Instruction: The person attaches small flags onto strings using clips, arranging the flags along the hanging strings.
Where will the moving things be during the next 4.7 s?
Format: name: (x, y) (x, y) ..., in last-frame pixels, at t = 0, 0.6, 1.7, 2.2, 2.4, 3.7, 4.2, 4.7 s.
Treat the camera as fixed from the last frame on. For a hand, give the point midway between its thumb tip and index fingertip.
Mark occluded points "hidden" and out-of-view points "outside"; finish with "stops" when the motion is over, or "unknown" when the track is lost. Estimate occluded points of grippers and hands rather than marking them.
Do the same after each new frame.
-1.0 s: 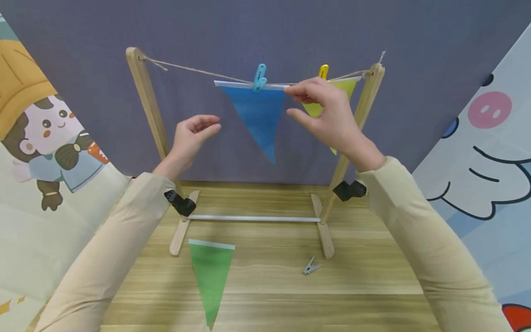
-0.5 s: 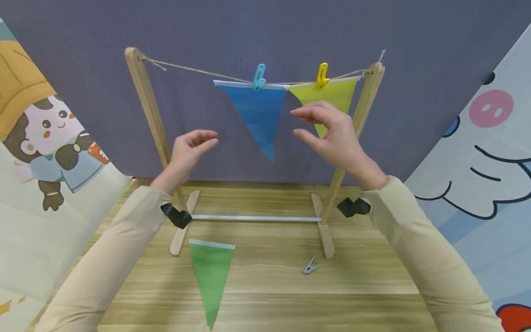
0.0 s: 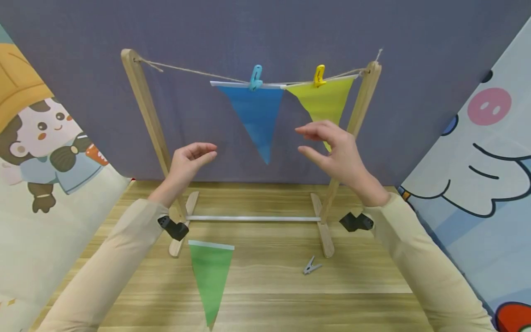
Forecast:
left hand: (217, 151) (212, 174) (208, 207) (207, 216) (206, 218) (204, 236) (200, 240) (200, 246)
right hand: (301, 140) (306, 170) (313, 212) (311, 227) (311, 230) (314, 253) (313, 264) (312, 268)

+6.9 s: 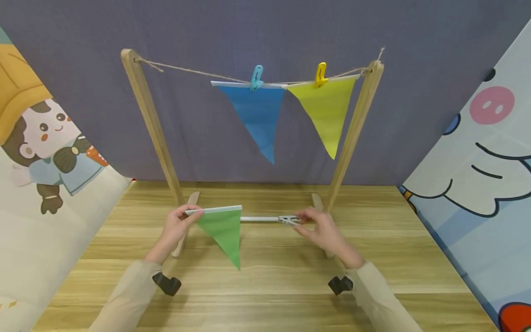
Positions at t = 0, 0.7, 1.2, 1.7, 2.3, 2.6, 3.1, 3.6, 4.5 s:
green triangular flag: (224, 229) (222, 204) (218, 195) (216, 182) (223, 172) (220, 164) (218, 149) (208, 127) (202, 110)
light gray clothespin: (289, 220) (282, 207) (280, 200) (273, 184) (270, 160) (268, 150) (260, 127) (244, 105) (211, 61)
left hand: (203, 213) (200, 195) (195, 183) (193, 172) (195, 156) (192, 148) (187, 125) (175, 101) (170, 72)
right hand: (297, 224) (290, 211) (288, 202) (282, 186) (280, 162) (278, 152) (273, 127) (255, 103) (215, 49)

